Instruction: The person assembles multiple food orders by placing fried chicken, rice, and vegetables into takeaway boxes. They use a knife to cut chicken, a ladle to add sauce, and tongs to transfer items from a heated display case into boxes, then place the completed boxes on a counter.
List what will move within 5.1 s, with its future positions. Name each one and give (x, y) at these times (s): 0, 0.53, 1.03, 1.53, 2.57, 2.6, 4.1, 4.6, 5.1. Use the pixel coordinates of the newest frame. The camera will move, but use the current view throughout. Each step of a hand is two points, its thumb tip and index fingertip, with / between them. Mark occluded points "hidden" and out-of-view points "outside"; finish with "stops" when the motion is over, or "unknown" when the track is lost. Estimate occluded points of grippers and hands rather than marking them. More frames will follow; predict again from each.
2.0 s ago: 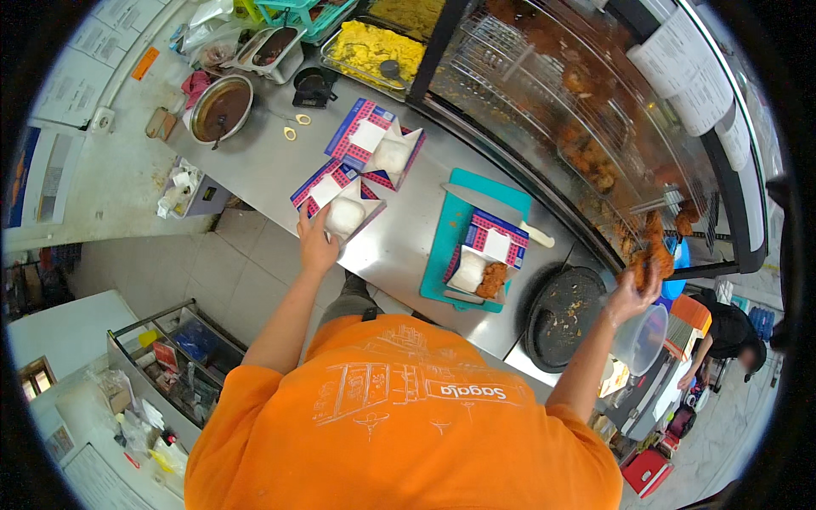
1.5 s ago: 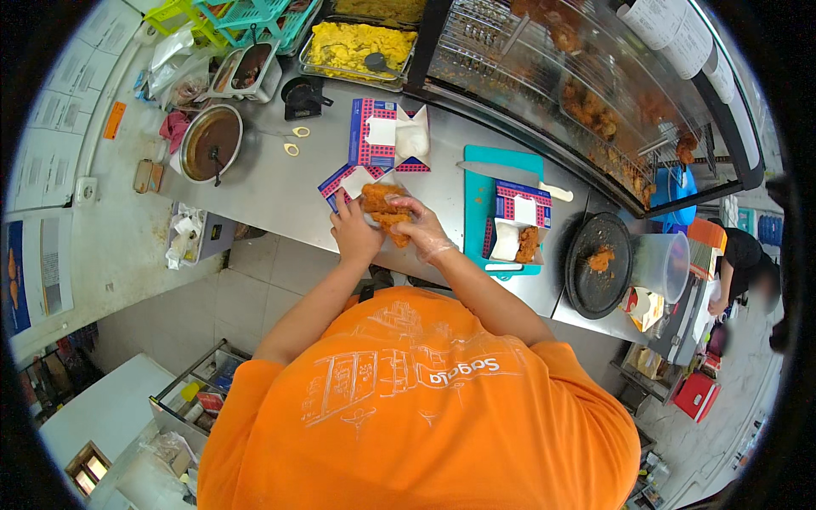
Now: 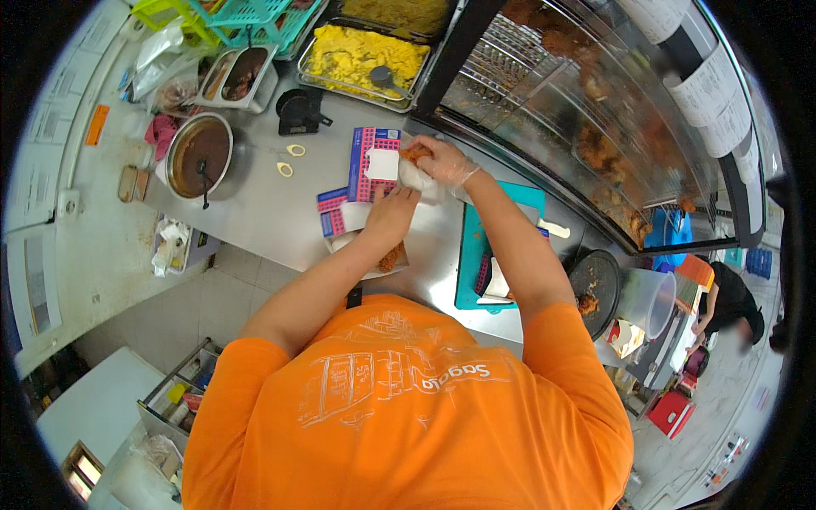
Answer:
pink and blue takeaway box: (354, 232) (354, 232) (354, 232) (354, 232) (354, 232) (354, 232) (351, 217) (352, 219) (326, 194)
pink and blue takeaway box: (390, 166) (416, 180) (422, 188) stops
pink and blue takeaway box: (493, 278) (493, 278) (493, 278) (493, 278) (493, 278) (493, 278) (517, 260) (523, 263) hidden
fried chicken piece: (416, 153) (431, 182) (446, 212) stops
left hand: (407, 212)/(414, 201) (387, 227)/(381, 222) (371, 209)/(377, 205) (530, 285)/(535, 278) (494, 269)/(489, 265) (475, 262)/(470, 258) (336, 229)/(336, 224) (333, 228)/(337, 223) (312, 217)/(316, 212)
right hand: (420, 165)/(414, 154) (424, 200)/(428, 189) (660, 295)/(660, 291) (632, 279)/(634, 275) (513, 279)/(505, 268) (509, 268)/(502, 258) (507, 272)/(504, 263) (489, 254)/(484, 244) (401, 88)/(397, 79)

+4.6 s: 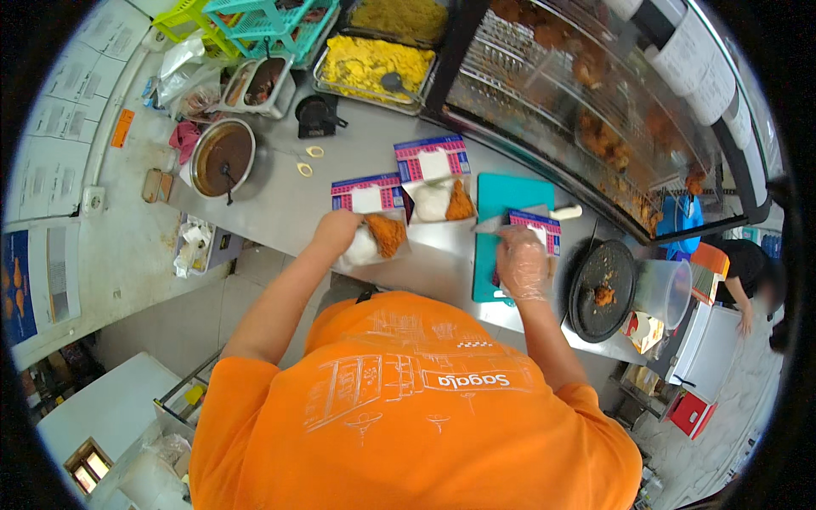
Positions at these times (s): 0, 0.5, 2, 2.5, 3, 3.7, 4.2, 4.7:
pink and blue takeaway box: (370, 217) (346, 193) (362, 193) (353, 193) (347, 190) (348, 197) (331, 188) (316, 172)
pink and blue takeaway box: (532, 245) hidden (447, 164) stops
small grey scoop: (393, 83) (399, 85) (371, 116) (335, 207) (326, 200) (421, 55) (410, 78) hidden
left hand: (351, 225)/(355, 221) (331, 214)/(335, 210) (328, 200)/(334, 193) (308, 213)/(314, 204) (303, 212)/(315, 195) (305, 210)/(314, 197) (291, 203)/(296, 191) (324, 197)/(327, 186)
right hand: (501, 242)/(496, 234) (411, 92)/(407, 84) (354, 129)/(373, 124) (320, 210)/(337, 207) (318, 215)/(331, 188) (413, 74)/(428, 58) (390, 86)/(422, 81) (396, 57)/(402, 77)

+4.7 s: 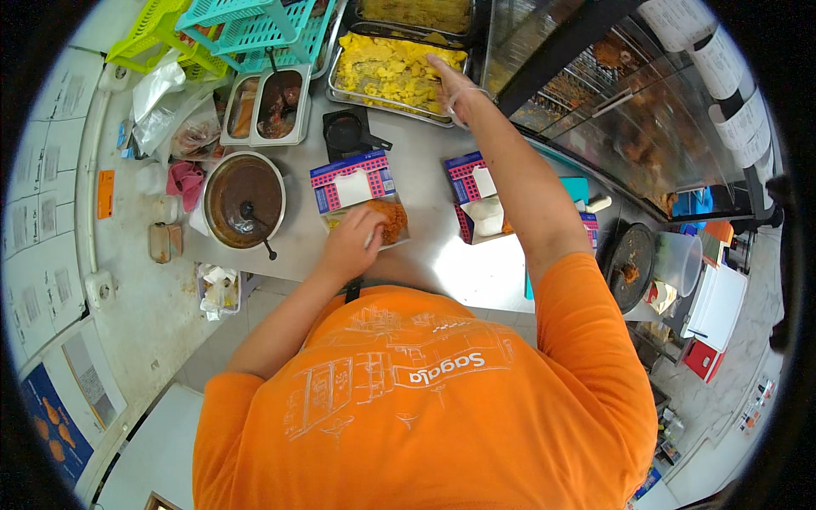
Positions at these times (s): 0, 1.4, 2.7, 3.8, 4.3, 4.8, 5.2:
pink and blue takeaway box: (358, 199) (357, 195) (371, 199) (376, 207) (372, 202) stops
pink and blue takeaway box: (478, 198) (455, 201) stops
small grey scoop: hidden (415, 64) (339, 217) (406, 73) (417, 79) (376, 70) (393, 58)
left hand: (379, 230)/(382, 219) (410, 234)/(424, 224) (333, 239)/(330, 217) (337, 239)/(331, 216) (335, 233)/(329, 215) (337, 236)/(330, 217) (329, 235)/(319, 217)
right hand: (425, 56)/(429, 76) (416, 80)/(427, 66) (354, 224)/(348, 199) (402, 86)/(421, 75) (405, 99)/(431, 80) (368, 91)/(390, 70) (369, 61)/(392, 66)

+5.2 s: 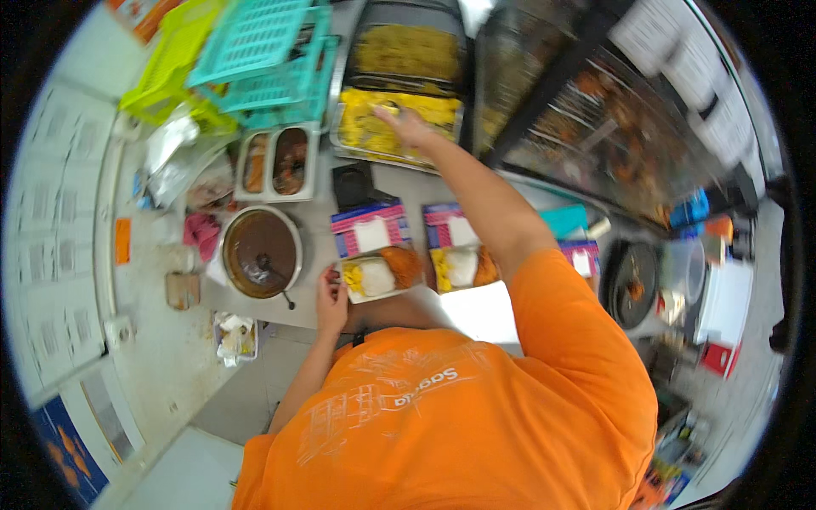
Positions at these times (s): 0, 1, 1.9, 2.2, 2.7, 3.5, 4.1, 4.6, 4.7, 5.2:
pink and blue takeaway box: (580, 261) (580, 276) (577, 277) (551, 275) (516, 270) stops
small grey scoop: (391, 110) (586, 303) (570, 295) (545, 242) (385, 130) (400, 131) (414, 132) stops
clear plastic bag: (176, 150) (176, 150) (176, 150) (176, 150) (176, 150) (176, 150) (176, 150) (176, 150) (176, 150) (188, 128)
left hand: (342, 283)/(332, 267) (531, 298)/(542, 293) (518, 298)/(532, 295) (497, 295)/(508, 288) (427, 303)/(446, 283) (409, 284)/(409, 269) (495, 311)/(490, 301) (549, 318)/(554, 306) (498, 289)/(504, 269) (178, 127)/(171, 113)
right hand: (370, 114)/(391, 117) (580, 295)/(576, 294) (550, 307)/(575, 287) (537, 248)/(539, 236) (381, 141)/(395, 127) (480, 259)/(478, 223) (462, 203)/(433, 197) (580, 240)/(568, 208) (568, 251)/(575, 218) (544, 255)/(555, 249)

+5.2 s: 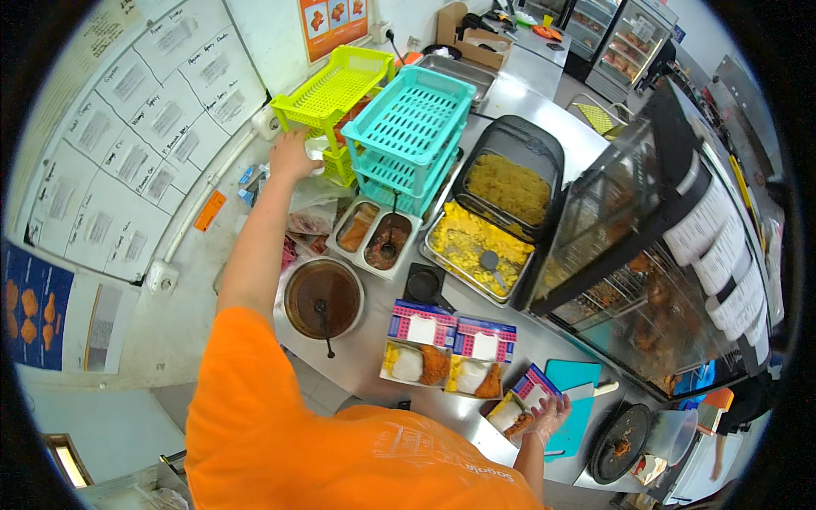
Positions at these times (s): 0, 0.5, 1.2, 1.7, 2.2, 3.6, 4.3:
orange sauce packet: hidden hidden hidden hidden (327, 178) (405, 361) (405, 361)
clear plastic bag: (312, 159) (302, 195) (289, 187) stops
left hand: (306, 154)/(306, 138) (292, 200)/(295, 194) (356, 165)/(359, 162) (359, 168)/(363, 164) (321, 184)/(325, 180) (393, 384)/(389, 371) (353, 350)/(353, 341)
right hand: (552, 397)/(563, 395) (537, 381)/(552, 376) (525, 410)/(540, 402) (519, 410)/(531, 401) (525, 392)/(533, 385) (470, 398)/(481, 381) (518, 397)/(538, 377)

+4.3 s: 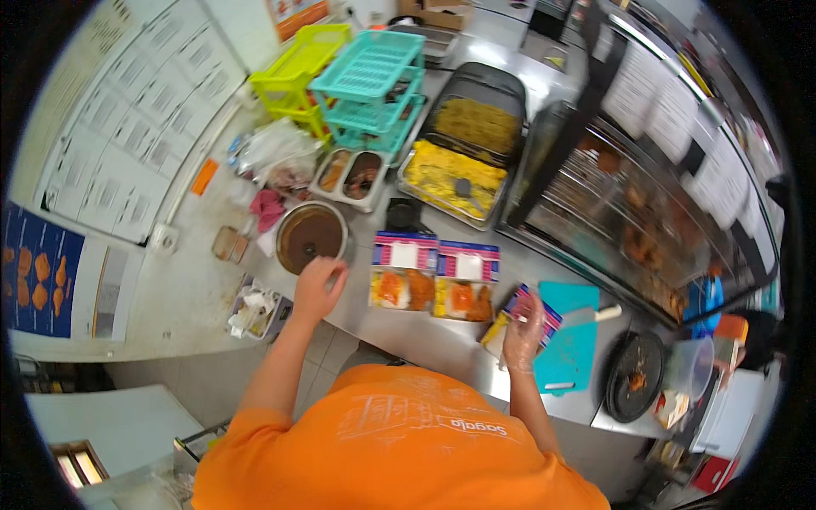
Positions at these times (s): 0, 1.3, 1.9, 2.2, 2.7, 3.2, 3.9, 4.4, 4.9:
pink and blue takeaway box: (403, 270) (403, 270) (403, 270) (403, 270) (403, 270) (403, 270) (403, 270) (401, 248) (406, 242)
pink and blue takeaway box: (520, 325) (520, 325) (520, 325) (520, 325) (520, 325) (509, 322) (519, 348) (475, 421) (399, 505)
fried chicken piece: (420, 289) (420, 289) (420, 289) (420, 289) (420, 289) (420, 289) (420, 289) (415, 264) (420, 335)
orange sauce packet: (390, 288) (390, 288) (390, 288) (390, 288) (390, 288) (390, 288) (388, 271) (387, 262) (404, 328)
orange sauce packet: hidden hidden (301, 144) (399, 290) (508, 342) (503, 342) (509, 363) (454, 432) (378, 498)
white paper receipt: (672, 115) (672, 115) (672, 115) (672, 115) (672, 115) (622, 218) (392, 273) (346, 245) (390, 327)
left hand: (338, 279)/(337, 269) (326, 146)/(329, 141) (304, 145)/(303, 140) (394, 280)/(399, 275) (654, 224)/(650, 186) (581, 240)/(593, 235) (385, 314)/(385, 228) (377, 261)/(373, 259) (405, 292)/(406, 279)
right hand: (512, 319)/(529, 295) (458, 286)/(478, 266) (430, 284)/(440, 268) (419, 294)/(422, 278) (496, 361)/(518, 345) (512, 363)/(512, 364) (499, 385)/(518, 368) (437, 450)/(468, 435) (358, 502)/(386, 506)

